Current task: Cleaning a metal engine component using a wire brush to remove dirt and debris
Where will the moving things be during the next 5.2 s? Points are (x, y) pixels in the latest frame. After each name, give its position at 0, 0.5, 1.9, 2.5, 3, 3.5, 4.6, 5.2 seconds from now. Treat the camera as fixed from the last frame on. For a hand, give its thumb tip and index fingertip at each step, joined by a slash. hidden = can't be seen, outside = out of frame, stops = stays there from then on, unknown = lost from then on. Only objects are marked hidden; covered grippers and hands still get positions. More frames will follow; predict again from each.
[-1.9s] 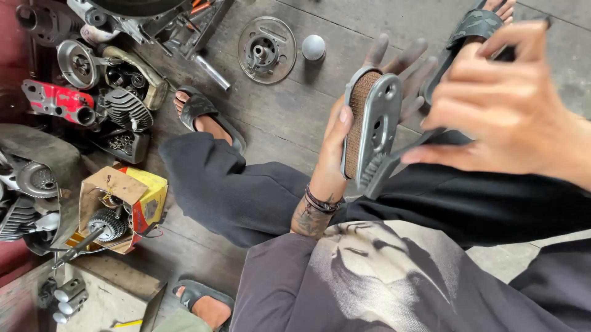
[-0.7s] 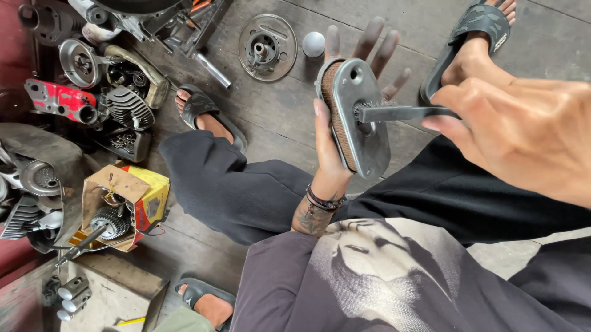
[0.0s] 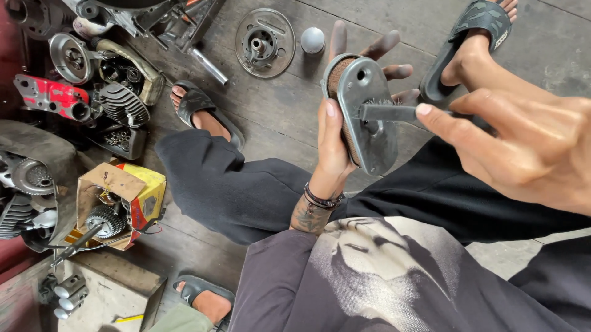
oval metal air filter with brown mesh: (361, 113) (355, 112) (360, 120) (362, 127) (360, 112) (356, 110) (352, 105) (369, 109)
black-handled wire brush: (439, 115) (447, 136) (449, 140) (486, 122) (448, 155) (446, 153) (443, 123) (431, 133)
left hand: (330, 100)/(340, 26) (323, 98)/(330, 29) (334, 103)/(349, 34) (325, 94)/(365, 25) (325, 76)/(356, 26) (321, 74)/(353, 26) (316, 69)/(359, 23) (341, 73)/(377, 49)
right hand: (464, 97)/(431, 100) (476, 120)/(435, 126) (463, 146)/(440, 138) (502, 130)/(489, 112) (428, 168)/(410, 162) (414, 169)/(405, 167) (422, 123)/(427, 123) (411, 132)/(412, 128)

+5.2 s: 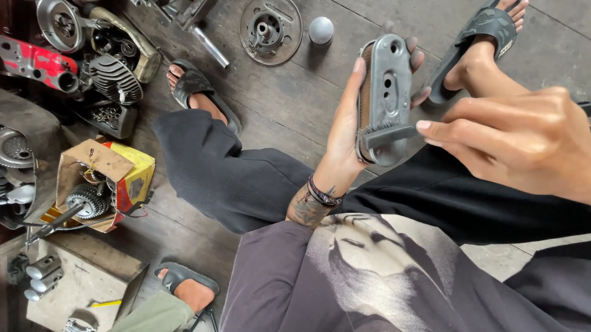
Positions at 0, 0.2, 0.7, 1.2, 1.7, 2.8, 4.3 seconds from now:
oval metal air filter with brown mesh: (384, 100) (384, 96) (375, 91) (357, 89) (334, 92) (322, 102) (320, 99)
black-handled wire brush: (452, 127) (456, 136) (460, 149) (459, 148) (460, 128) (455, 126) (467, 125)
left hand: (360, 59)/(399, 38) (368, 59)/(394, 40) (355, 54)/(375, 35) (327, 60)/(348, 32) (282, 90)/(312, 51) (271, 121)/(262, 72) (269, 118)/(260, 70)
right hand: (432, 124)/(432, 121) (444, 140)/(456, 143) (471, 146)/(444, 143) (479, 135)/(451, 135) (425, 126)/(449, 122) (430, 127)/(450, 115) (442, 124)/(459, 108)

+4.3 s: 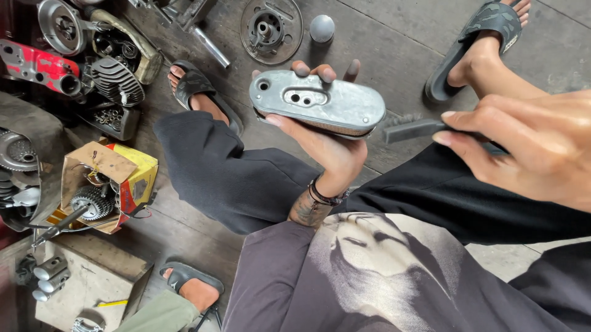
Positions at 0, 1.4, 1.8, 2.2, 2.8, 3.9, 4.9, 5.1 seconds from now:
oval metal air filter with brown mesh: (318, 103) (321, 104) (317, 101) (335, 105) (363, 97) (390, 103) (406, 118) (404, 121)
black-handled wire brush: (466, 129) (459, 119) (470, 105) (472, 144) (463, 120) (465, 117) (489, 87) (490, 90)
left hand: (266, 123)/(258, 74) (281, 120)/(295, 76) (271, 110)/(299, 74) (279, 98)/(313, 59) (337, 66)/(379, 45) (383, 89)/(399, 35) (423, 101)/(426, 58) (422, 105)/(427, 63)
right hand: (441, 128)/(458, 111) (439, 117)/(462, 109) (450, 101)/(471, 93) (454, 154)/(464, 129) (432, 135)/(441, 115) (441, 120)/(463, 108) (503, 77)/(495, 78) (474, 107)/(463, 107)

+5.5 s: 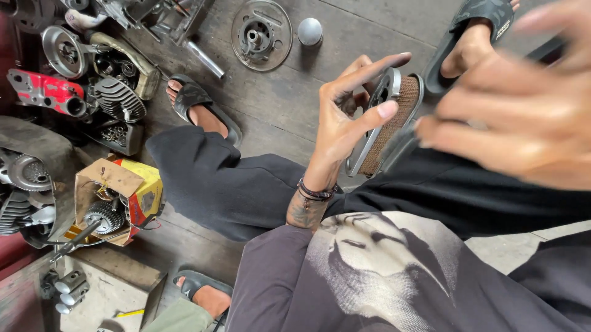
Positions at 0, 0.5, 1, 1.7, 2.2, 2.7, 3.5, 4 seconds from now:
oval metal air filter with brown mesh: (386, 122) (352, 111) (388, 108) outside (361, 51) (327, 38) (300, 29) (287, 22)
black-handled wire brush: (457, 106) (485, 114) (497, 11) outside outside (415, 31) outside outside
left hand: (398, 102)/(403, 57) (341, 81)/(349, 33) (381, 134)/(376, 61) outside outside outside (272, 4)/outside (276, 34)/outside
right hand: (438, 126)/(433, 121) (441, 134)/(437, 118) (471, 49)/(491, 24) outside outside (337, 129)/(373, 81) (352, 84)/(392, 41) (366, 88)/(410, 27)

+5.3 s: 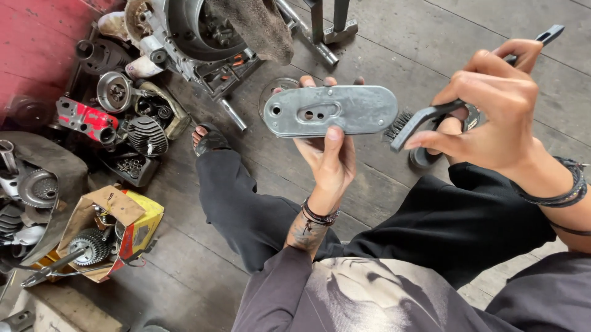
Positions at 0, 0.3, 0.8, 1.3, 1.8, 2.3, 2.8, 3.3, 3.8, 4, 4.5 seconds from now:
oval metal air filter with brown mesh: (331, 111) (330, 109) (343, 112) (389, 122) (386, 127) (403, 126) (398, 138) (406, 137) (412, 147) (409, 138) (407, 135)
black-handled wire brush: (466, 98) (486, 93) (498, 81) (478, 99) (477, 115) (491, 102) (455, 104) (471, 95) (490, 98) (514, 94) (492, 169)
left hand: (333, 130)/(279, 94) (331, 126)/(282, 88) (322, 115)/(330, 57) (380, 115)/(390, 83) (378, 123)/(387, 93) (416, 134)/(411, 93) (399, 142)/(403, 111) (395, 139)/(410, 110) (401, 145)/(413, 121) (394, 134)/(412, 114) (399, 136)/(406, 111)
right hand: (409, 149)/(446, 104) (432, 140)/(469, 102) (443, 122)/(483, 87) (407, 156)/(455, 119) (412, 161)/(461, 127) (458, 133)/(477, 108) (446, 121)/(457, 113) (458, 128)/(470, 109) (474, 132)/(476, 104) (475, 149)/(495, 95) (419, 199)/(475, 138)

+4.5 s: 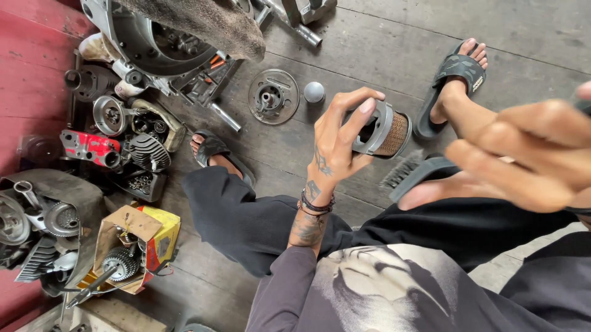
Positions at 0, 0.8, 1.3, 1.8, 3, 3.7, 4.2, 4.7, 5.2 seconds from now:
oval metal air filter with brown mesh: (381, 130) (383, 133) (381, 133) (372, 125) (372, 150) (387, 167) (378, 179) (375, 208) (376, 216)
black-handled wire brush: (480, 155) (479, 141) (477, 137) (509, 69) (432, 133) (447, 138) (445, 176) (409, 178) (397, 155)
left hand: (375, 130)/(373, 106) (374, 130)/(372, 107) (376, 132)/(371, 108) (330, 135)/(351, 54) (340, 116)/(378, 130) (371, 139)/(399, 136) (359, 152)/(394, 153) (355, 172)/(393, 184) (347, 182)/(378, 169)
right hand: (405, 196)/(458, 121) (404, 194)/(465, 121) (409, 186)/(454, 102) (463, 108)/(528, 80) (418, 138)/(393, 134) (427, 157)/(428, 144) (427, 202)/(443, 191) (389, 207)/(404, 179) (381, 179)/(377, 156)

